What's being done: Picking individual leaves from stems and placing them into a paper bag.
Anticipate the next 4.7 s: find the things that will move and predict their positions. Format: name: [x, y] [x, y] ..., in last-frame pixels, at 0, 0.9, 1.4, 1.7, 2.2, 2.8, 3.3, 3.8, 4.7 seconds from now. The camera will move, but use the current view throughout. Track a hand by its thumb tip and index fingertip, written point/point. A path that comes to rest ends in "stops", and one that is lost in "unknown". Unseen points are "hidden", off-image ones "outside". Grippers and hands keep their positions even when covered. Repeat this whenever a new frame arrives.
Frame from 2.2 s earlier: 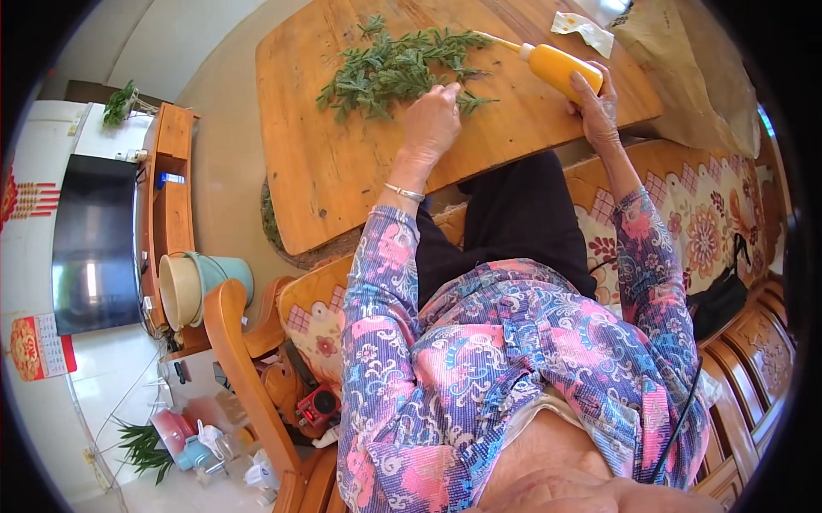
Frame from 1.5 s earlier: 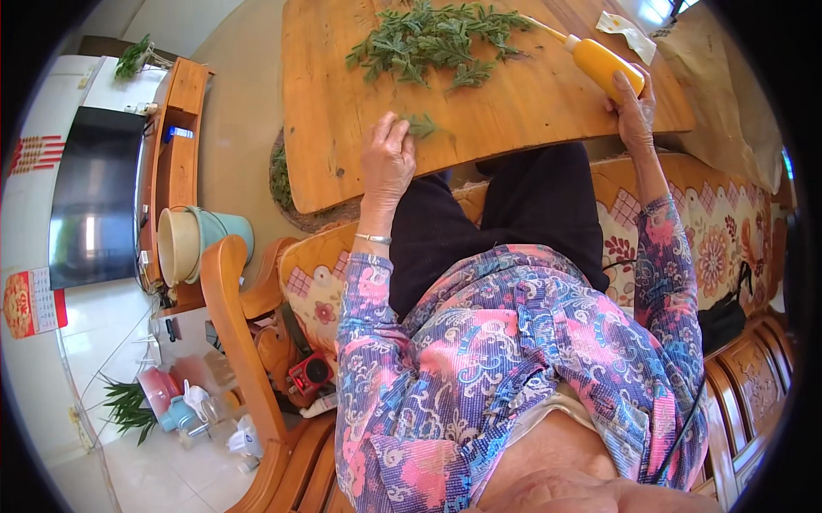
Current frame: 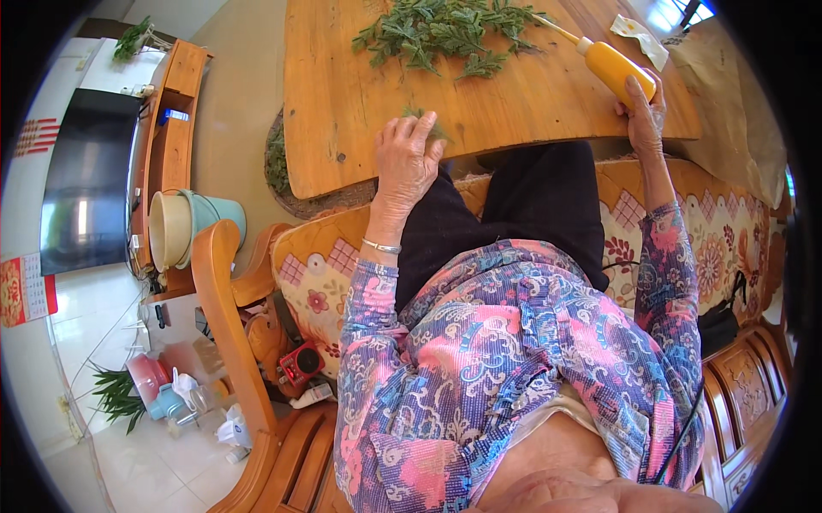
yellow squeeze bottle: [618, 72] [616, 79] [614, 80] [613, 80] [615, 80] [615, 83] [603, 119] [585, 128] [548, 121]
green leafy sprig: [426, 124] [428, 119] [425, 117] [426, 118] [427, 117] [433, 122] [443, 108] [448, 101] [450, 100]
left hand: [439, 141]/[430, 118] [430, 138]/[426, 112] [448, 143]/[442, 117] [448, 138]/[440, 124] [437, 133]/[432, 130] [438, 143]/[432, 121] [452, 122]/[437, 107] [450, 110]/[441, 106] [451, 109]/[441, 109]
right hand: [630, 78]/[635, 71] [629, 87]/[633, 75] [627, 86]/[632, 75] [628, 87]/[632, 77] [629, 89]/[632, 77] [630, 93]/[633, 78] [619, 128]/[622, 108] [596, 143]/[609, 116] [549, 139]/[571, 101]

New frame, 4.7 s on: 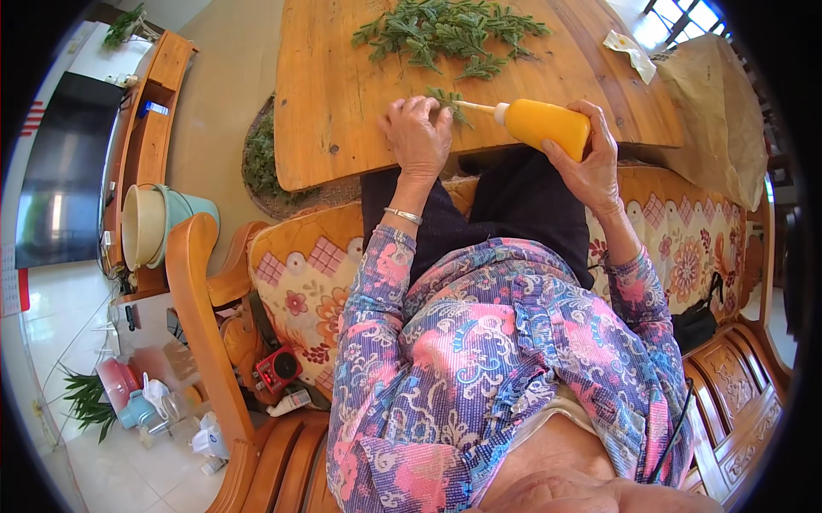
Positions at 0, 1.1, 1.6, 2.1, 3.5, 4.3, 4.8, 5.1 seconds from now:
yellow squeeze bottle: [545, 127] [549, 134] [561, 146] [568, 160] [602, 74] [606, 81] stops
green leafy sprig: [447, 104] [447, 106] hidden hidden [450, 104] [326, 103] hidden hidden
right hand: [545, 144]/[567, 111] [546, 151]/[570, 113] [557, 165]/[580, 126] [566, 179]/[591, 143] [614, 84]/[614, 81] [617, 87]/[620, 81] stops

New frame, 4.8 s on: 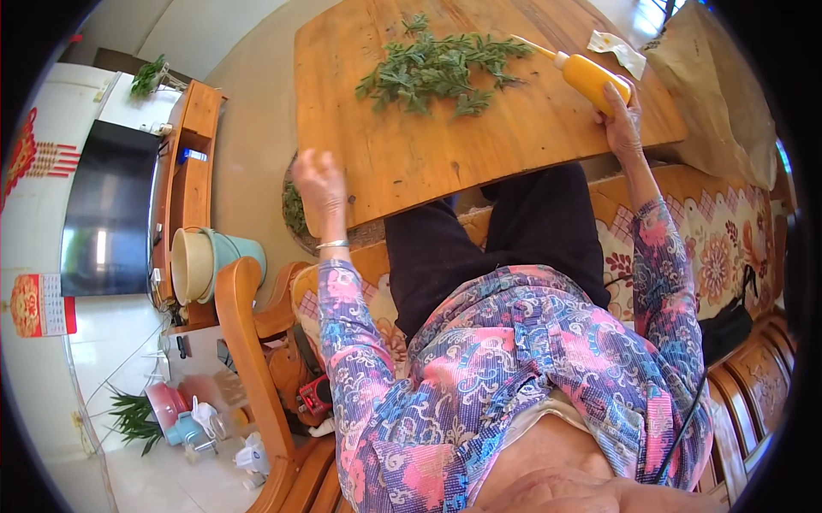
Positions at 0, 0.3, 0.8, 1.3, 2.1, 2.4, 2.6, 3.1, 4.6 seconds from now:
yellow squeeze bottle: [593, 81] [590, 81] [586, 93] [573, 125] [552, 145] [544, 142] [545, 144] [555, 152] [577, 175]
green leafy sprig: [473, 101] [473, 101] [450, 124] [459, 130] [460, 127] [461, 126] stops
left hand: [326, 159]/[315, 154] [459, 132]/[455, 114] [447, 149]/[443, 135] [456, 147]/[448, 134] [461, 138]/[442, 117] [462, 137]/[444, 118] [462, 138]/[444, 119] [459, 138]/[443, 118] [454, 134]/[442, 115]
right hand: [608, 87]/[611, 79] [605, 85]/[609, 77] [602, 96]/[601, 86] [590, 128]/[592, 112] [554, 162]/[573, 126] [546, 161]/[564, 124] [547, 162]/[565, 126] [555, 170]/[572, 134] [577, 195]/[596, 157]

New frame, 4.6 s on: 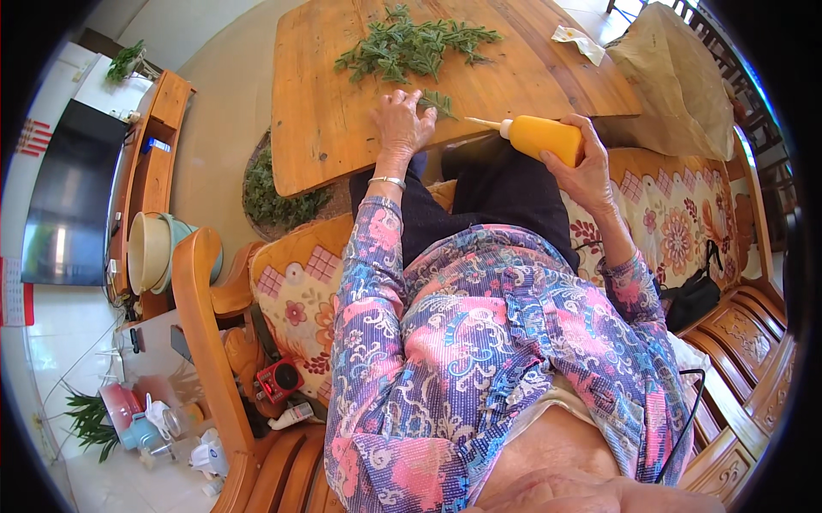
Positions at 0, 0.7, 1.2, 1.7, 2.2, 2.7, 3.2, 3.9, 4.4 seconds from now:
yellow squeeze bottle: [543, 139] [572, 132] [580, 126] [584, 130] [580, 136] [553, 92] [553, 98] [594, 94] [590, 105]
green leafy sprig: [435, 103] [433, 101] [442, 94] [248, 94] hidden hidden hidden hidden hidden
wooden table: [428, 67] [428, 67] [428, 67] [428, 67] [428, 67] [428, 67] [428, 67] [441, 55] [440, 66]
left hand: [429, 113]/[418, 97] [424, 107]/[420, 93] [420, 97]/[418, 100] [244, 109]/[243, 108] [370, 185]/[352, 165] [393, 192]/[376, 178] [346, 253]/[325, 246] [387, 136]/[393, 135] [397, 158]/[398, 155]
right hand: [543, 156]/[559, 124] [583, 139]/[593, 125] [596, 134]/[593, 125] [602, 140]/[598, 130] [600, 146]/[590, 138] [580, 94]/[553, 92] [579, 101]/[559, 98] [620, 102]/[598, 95] [619, 110]/[598, 104]

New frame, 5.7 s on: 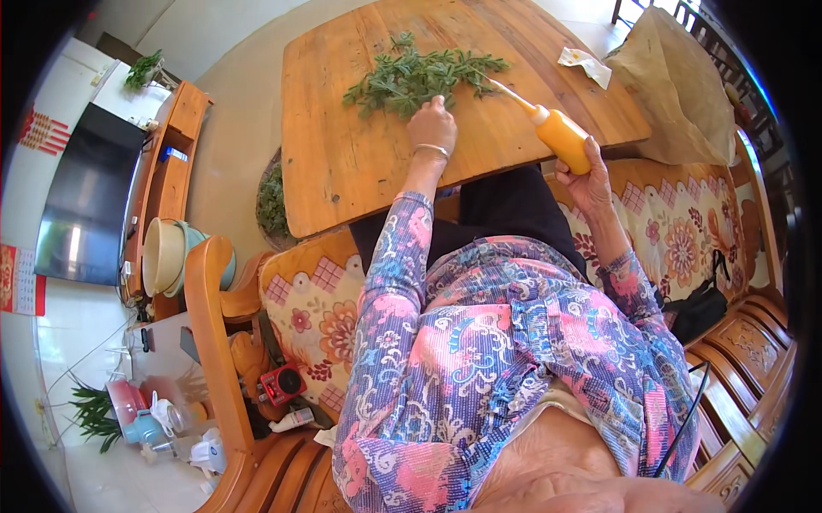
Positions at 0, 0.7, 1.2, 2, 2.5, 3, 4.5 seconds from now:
yellow squeeze bottle: [564, 140] [574, 149] [585, 150] [578, 154] [571, 154] [558, 148] [550, 146]
right hand: [585, 143]/[570, 140] [594, 158]/[586, 144] [602, 161]/[600, 146] [590, 161]/[598, 145] [578, 165]/[590, 143] [561, 161]/[579, 135] [549, 161]/[564, 128]

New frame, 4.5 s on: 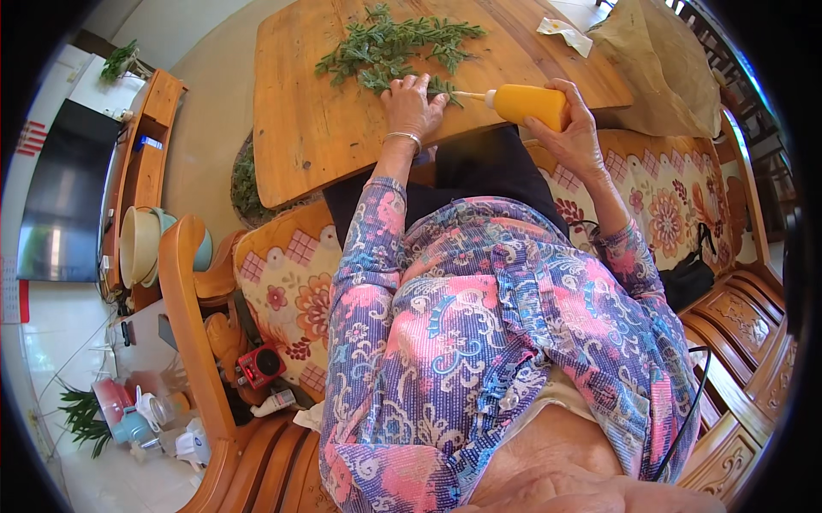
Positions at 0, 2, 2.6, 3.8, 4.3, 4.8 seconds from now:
yellow squeeze bottle: [529, 106] [538, 119] [524, 111] [546, 134] [533, 113] [522, 109]
right hand: [528, 121]/[544, 88] [535, 136]/[553, 102] [522, 127]/[539, 95] [543, 152]/[563, 119] [532, 132]/[552, 98] [522, 126]/[540, 94]

